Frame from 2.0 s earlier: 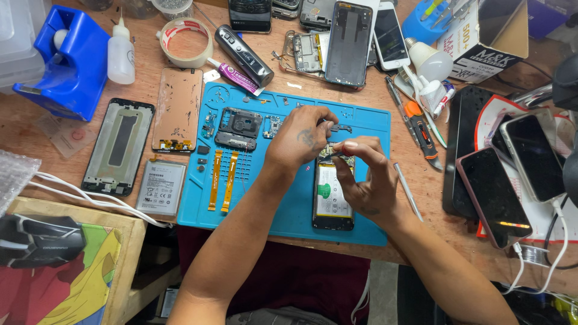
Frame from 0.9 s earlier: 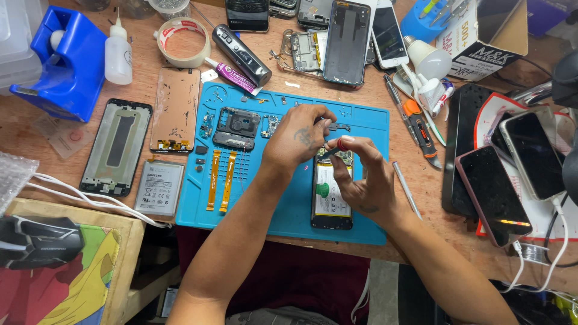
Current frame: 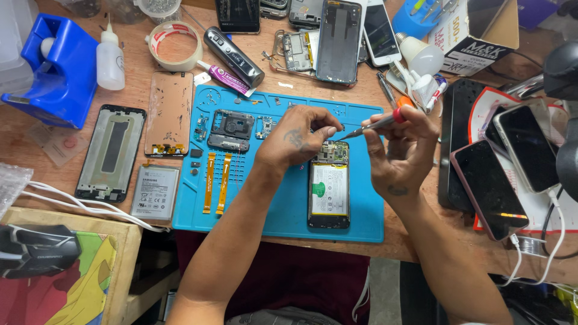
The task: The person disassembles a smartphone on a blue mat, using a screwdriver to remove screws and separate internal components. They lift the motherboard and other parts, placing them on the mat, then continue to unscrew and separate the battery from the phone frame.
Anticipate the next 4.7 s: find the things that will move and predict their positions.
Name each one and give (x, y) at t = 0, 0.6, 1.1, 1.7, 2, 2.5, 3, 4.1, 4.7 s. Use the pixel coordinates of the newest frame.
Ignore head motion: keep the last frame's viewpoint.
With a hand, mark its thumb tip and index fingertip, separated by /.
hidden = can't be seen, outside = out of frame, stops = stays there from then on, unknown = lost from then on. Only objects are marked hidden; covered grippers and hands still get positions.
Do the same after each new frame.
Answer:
red-capped precision screwdriver: (379, 124) (395, 117) (405, 115) (360, 150) (350, 159) (349, 157) (348, 151) (347, 156) (342, 151)
left hand: (335, 131)/(340, 127) (344, 136)/(344, 131) (334, 105)/(336, 102) (320, 105)/(324, 100) (319, 98)/(323, 92) (315, 88)/(321, 83) stops
right hand: (366, 134)/(401, 114) (384, 128)/(427, 107) (394, 125)/(438, 105) (354, 158)/(354, 150) (343, 166)/(345, 156) (343, 166)/(344, 158) (344, 159)/(352, 158) (343, 164)/(343, 155) (341, 159)/(347, 152)

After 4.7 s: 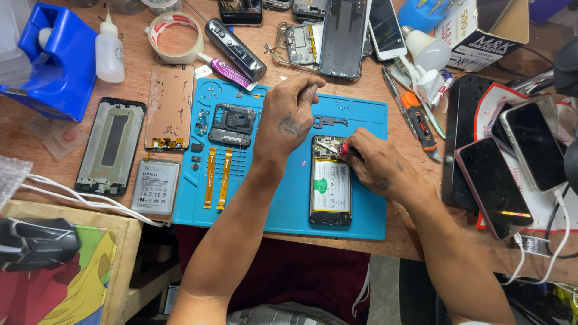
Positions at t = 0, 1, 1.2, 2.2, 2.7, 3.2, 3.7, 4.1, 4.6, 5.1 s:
red-capped precision screwdriver: (344, 149) (348, 144) (353, 127) (360, 130) (357, 150) (351, 153) stops
left hand: (316, 83)/(324, 81) (316, 83)/(323, 81) (315, 84)/(324, 80) (320, 91)/(325, 90) (329, 103)/(329, 97) stops
right hand: (343, 157)/(349, 150) (348, 150)/(352, 146) (352, 128)/(355, 125) (358, 132)/(355, 127) (349, 161)/(352, 155) (343, 163)/(346, 156) (338, 163)/(348, 154) (338, 162)/(349, 153) (339, 163)/(348, 154) (347, 157)/(345, 154)

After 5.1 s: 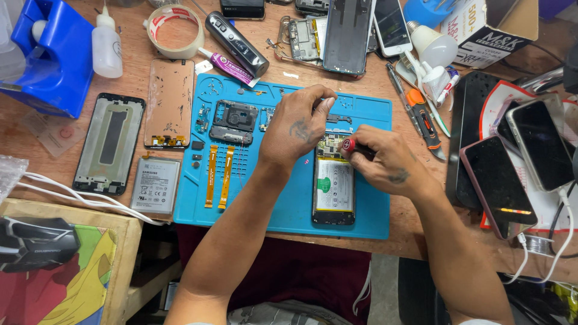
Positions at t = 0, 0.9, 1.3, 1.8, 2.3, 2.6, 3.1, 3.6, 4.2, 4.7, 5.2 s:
red-capped precision screwdriver: (353, 146) (347, 151) (346, 148) (367, 149) (362, 149) (361, 147) (360, 147) (367, 143) (365, 142) stops
left hand: (331, 99)/(332, 96) (332, 99)/(332, 96) (331, 100)/(331, 97) (331, 101)/(330, 98) (331, 101)/(330, 98) (332, 100)/(331, 97) (331, 100)/(331, 99) (336, 108)/(334, 108) (337, 114)/(336, 115) (338, 114)/(337, 114) (342, 132)/(340, 122)
right hand: (349, 155)/(347, 151) (338, 164)/(332, 158) (338, 161)/(334, 156) (362, 159)/(364, 153) (352, 162)/(358, 156) (349, 159)/(359, 159) (348, 159)/(356, 156) (357, 154)/(362, 149) (356, 154)/(361, 149) (352, 156)/(359, 153) (351, 156)/(361, 154)

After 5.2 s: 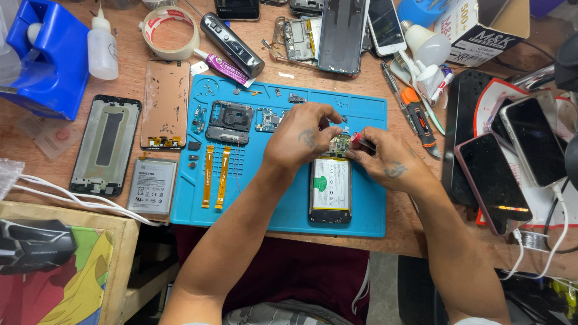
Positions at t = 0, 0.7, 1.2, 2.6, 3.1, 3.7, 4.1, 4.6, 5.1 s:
red-capped precision screwdriver: (360, 140) (363, 147) (359, 143) (355, 145) (353, 142) (354, 140) (352, 141) (350, 138) (348, 133)
left hand: (339, 131)/(337, 121) (334, 115)/(335, 116) stops
right hand: (349, 155)/(358, 153) (354, 158)/(351, 144) (346, 156)/(347, 136) (355, 154)/(346, 143) (351, 153)/(350, 144) (350, 149)/(351, 140) (350, 148)/(351, 140) stops

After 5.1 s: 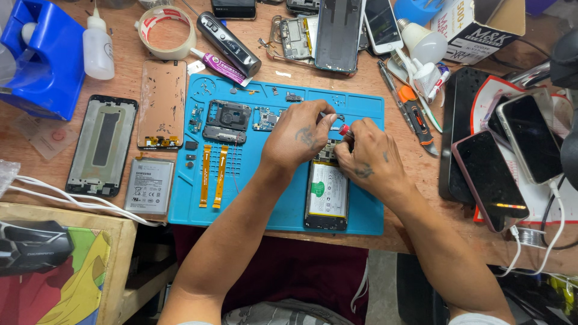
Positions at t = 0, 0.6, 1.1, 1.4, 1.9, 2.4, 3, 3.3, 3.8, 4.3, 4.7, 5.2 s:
red-capped precision screwdriver: (346, 132) (346, 131) (348, 132) (351, 132) (359, 139) (376, 128) (391, 111) (386, 113) (384, 118) (388, 115) (386, 118) (386, 124)
green phone motherboard: (330, 151) (330, 151) (333, 152) (336, 152) (339, 152) (347, 140) (368, 128) (364, 127) (364, 127) (363, 132) (365, 134) (365, 138)
left hand: (334, 115)/(332, 116) (334, 116)/(332, 116) (340, 123)/(340, 122) (342, 121)/(340, 121) (346, 121)/(343, 123) (345, 107)/(342, 111) (333, 93)/(335, 97) (333, 93)/(334, 97) (333, 93)/(334, 97) (333, 100)/(332, 101) (325, 166)/(326, 146) (331, 172)/(324, 145)
right hand: (342, 144)/(353, 141) (341, 143)/(353, 141) (345, 146)/(356, 143) (346, 142)/(356, 139) (349, 152)/(356, 147) (365, 140)/(368, 137) (380, 119)/(380, 118) (377, 120)/(382, 115) (368, 137)/(378, 117) (379, 123)/(385, 116) (375, 129)/(384, 118) (368, 148)/(381, 121)

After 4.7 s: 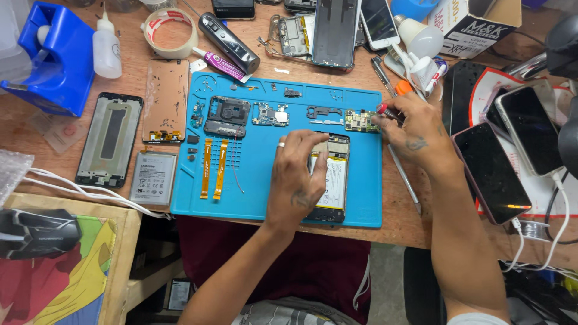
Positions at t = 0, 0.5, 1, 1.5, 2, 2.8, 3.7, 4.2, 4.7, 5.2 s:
red-capped precision screwdriver: (386, 110) (385, 116) (397, 110) (405, 112) (388, 107) (378, 112) (403, 100) (386, 95) (383, 98) (377, 113)
green phone motherboard: (362, 122) (362, 123) (366, 119) (358, 112) (354, 112) (352, 114) (342, 106) (329, 101) (332, 103) (344, 103)
tiny black camera module: hidden hidden hidden hidden hidden hidden (382, 87) (375, 91) (368, 94) (368, 94)
left hand: (325, 154)/(325, 135) (331, 161)/(324, 136) (350, 119)/(339, 97) (353, 123)/(351, 105) (357, 125)/(354, 111) (354, 123)/(352, 111) (337, 112)/(336, 101) (325, 106)/(323, 96) (330, 108)/(327, 98) (342, 120)/(338, 99)
right hand: (375, 121)/(384, 110) (368, 139)/(381, 113) (368, 135)/(390, 112) (374, 117)/(381, 110) (358, 113)/(362, 109) (359, 113)/(369, 113) (381, 95)/(390, 90) (387, 95)/(388, 79) (382, 98)/(381, 83) (359, 112)/(363, 107)

